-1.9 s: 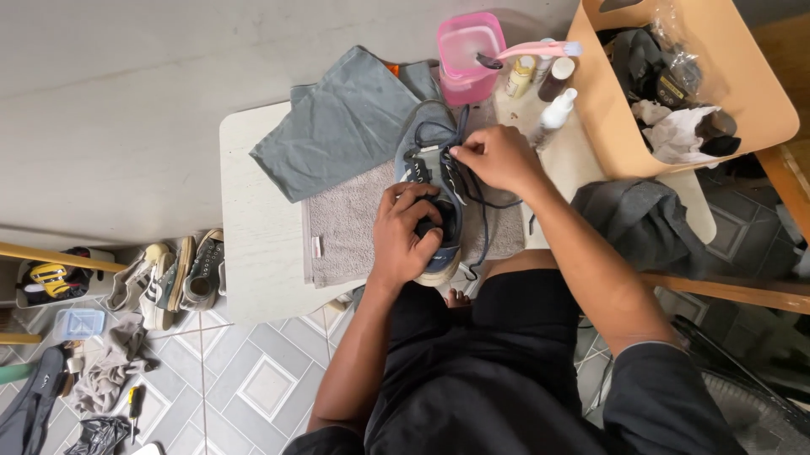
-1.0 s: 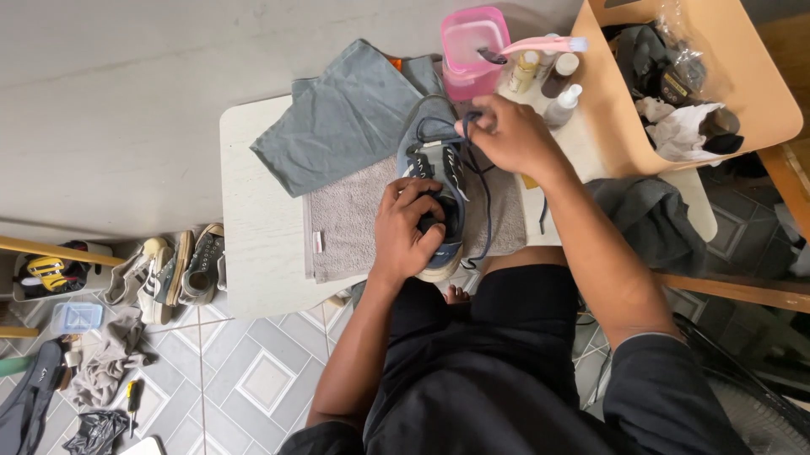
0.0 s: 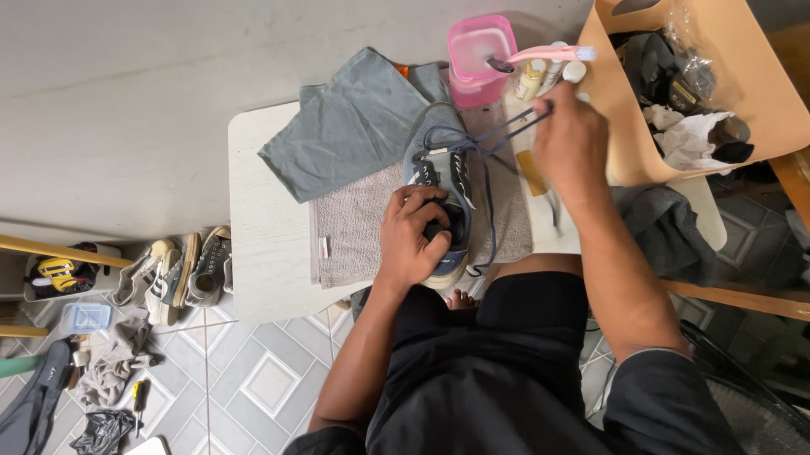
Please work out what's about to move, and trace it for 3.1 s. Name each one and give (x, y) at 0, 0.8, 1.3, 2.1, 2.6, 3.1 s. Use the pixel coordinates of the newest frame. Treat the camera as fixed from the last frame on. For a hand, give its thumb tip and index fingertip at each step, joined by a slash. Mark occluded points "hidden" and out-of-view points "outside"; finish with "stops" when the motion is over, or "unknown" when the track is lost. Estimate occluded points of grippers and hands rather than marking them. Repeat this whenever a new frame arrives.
navy shoelace: (504, 130) (551, 129) (606, 155) (477, 172) (470, 157) (504, 153)
right hand: (542, 103)/(548, 105) (623, 62)/(625, 67) (778, 127)/(776, 115) (461, 142)/(473, 146) (464, 147)/(468, 135) (477, 55)/(472, 74)

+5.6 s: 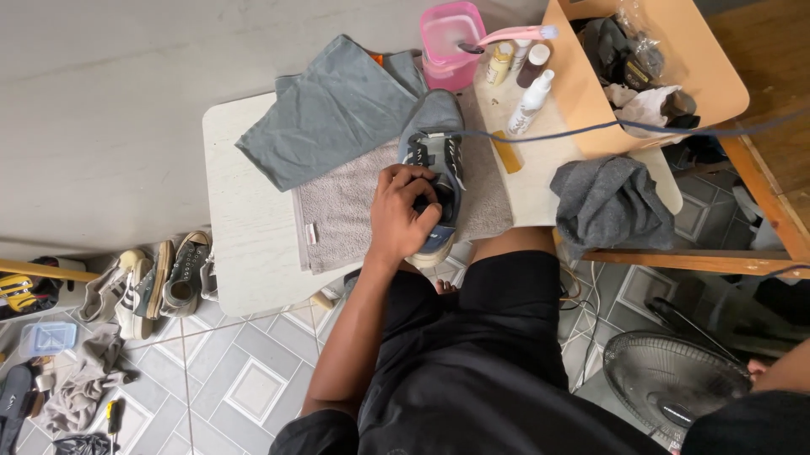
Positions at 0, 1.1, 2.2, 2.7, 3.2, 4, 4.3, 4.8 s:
blue-grey sneaker: (434, 174) (426, 180) (427, 190) stops
navy shoelace: (614, 124) (477, 169) (478, 150) (471, 138) stops
left hand: (436, 207)/(433, 208) (437, 215)/(429, 210) (419, 138)/(415, 135) (417, 130)/(413, 131) (419, 136)/(415, 135) (412, 130)/(409, 130) (397, 121)/(399, 124) (406, 131)/(401, 132)
right hand: (783, 151)/(778, 156) (452, 142)/(464, 144) (458, 130)/(453, 139) (442, 133)/(449, 135) (448, 127)/(451, 131) (441, 133)/(447, 133) stops

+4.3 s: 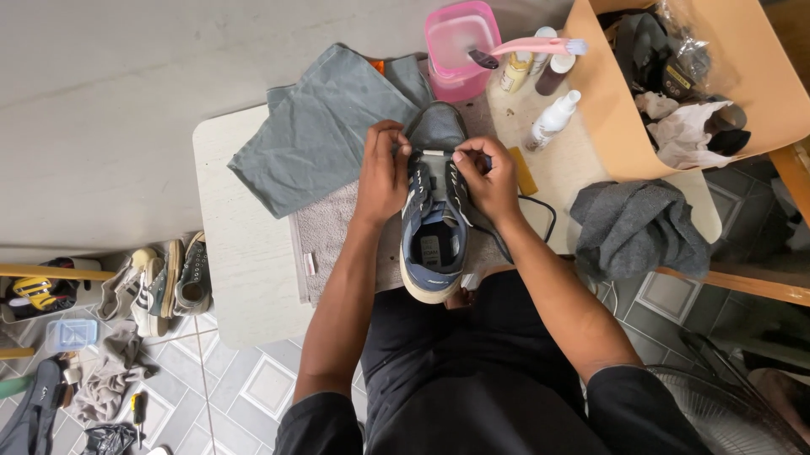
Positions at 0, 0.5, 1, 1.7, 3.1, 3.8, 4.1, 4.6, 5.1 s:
navy shoelace: (486, 169) (489, 165) (490, 170) (553, 244) (287, 95) (289, 153) stops
left hand: (403, 143)/(405, 146) (413, 150)/(408, 151) (433, 175)/(422, 150) (428, 213)/(430, 150) (258, 57)/(252, 74) (440, 209)/(428, 202) (412, 121)/(406, 114) (453, 188)/(408, 134) (377, 204)/(359, 168)
right hand: (453, 152)/(456, 150) (451, 156)/(457, 150) (480, 144)/(475, 147) (637, 221)/(567, 219) (521, 342)/(518, 343) (432, 300)/(439, 256) (436, 298)/(431, 276) (469, 234)/(490, 210) (484, 199)/(496, 182)

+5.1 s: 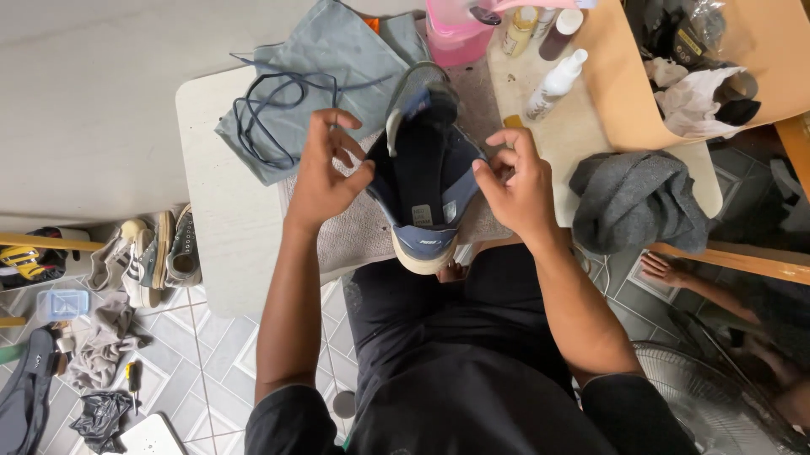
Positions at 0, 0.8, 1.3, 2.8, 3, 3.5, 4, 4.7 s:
left hand: (366, 165)/(347, 124) (388, 160)/(406, 117) (389, 101)/(404, 49) (379, 76)/(387, 84) (421, 137)/(400, 88) (376, 139)/(395, 85) (390, 139)/(389, 132) (384, 95)/(379, 121)
right hand: (479, 163)/(492, 145) (473, 160)/(480, 148) (422, 148)/(447, 124) (465, 156)/(468, 139) (450, 153)/(464, 151) (487, 145)/(481, 138) (441, 150)/(441, 118) (446, 150)/(446, 121)

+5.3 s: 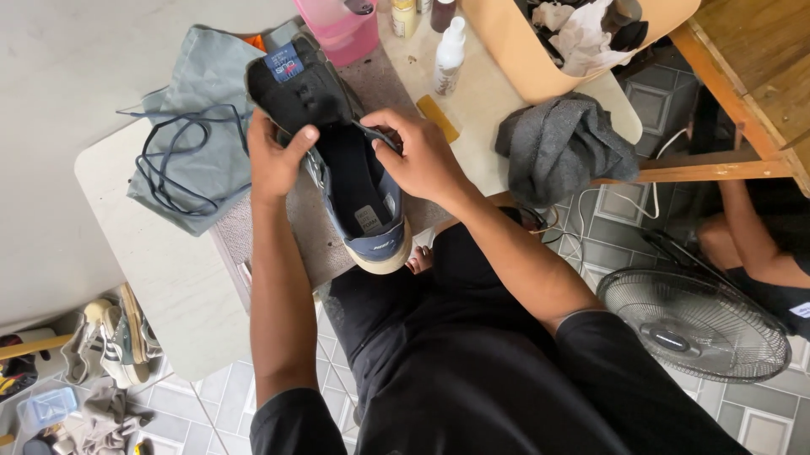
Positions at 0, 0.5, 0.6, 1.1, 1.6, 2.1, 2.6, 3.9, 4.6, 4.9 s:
left hand: (315, 127)/(289, 91) (304, 154)/(281, 108) (296, 152)/(270, 120) (297, 154)/(295, 145) (304, 150)/(298, 154) (304, 157)/(303, 105) (316, 152)/(306, 102) (308, 155)/(313, 104) stops
right hand: (374, 140)/(361, 121) (385, 137)/(374, 120) (389, 136)/(385, 123) (386, 137)/(342, 109) (379, 142)/(352, 120) (378, 201)/(376, 192) (368, 201)/(371, 198) (387, 204)/(367, 190) (374, 186)/(378, 193) (376, 187)/(353, 202)

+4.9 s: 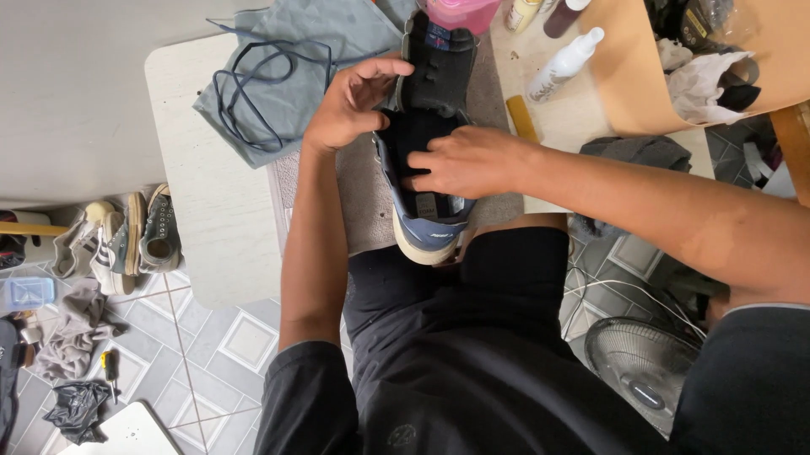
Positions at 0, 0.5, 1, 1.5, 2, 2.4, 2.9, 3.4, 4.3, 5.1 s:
blue-grey sneaker: (427, 149) (427, 149) (426, 149) (429, 148) (480, 179) (448, 181) (443, 177) (442, 180) stops
left hand: (386, 123)/(409, 72) (386, 125)/(408, 74) (386, 123)/(409, 74) (399, 104)/(402, 78) (299, 170)/(311, 140) (353, 198)/(349, 144) (344, 214)/(336, 125) (318, 221)/(320, 112) (352, 206)/(339, 122) (350, 217)/(344, 129)
right hand: (442, 172)/(415, 180) (441, 178)/(416, 181) (450, 202)/(423, 181) (433, 247)/(438, 227) (348, 200)/(362, 199) (394, 188)/(376, 195) (386, 226)/(363, 203) (381, 221)/(378, 210) (375, 216)/(359, 180) (384, 204)/(369, 188)

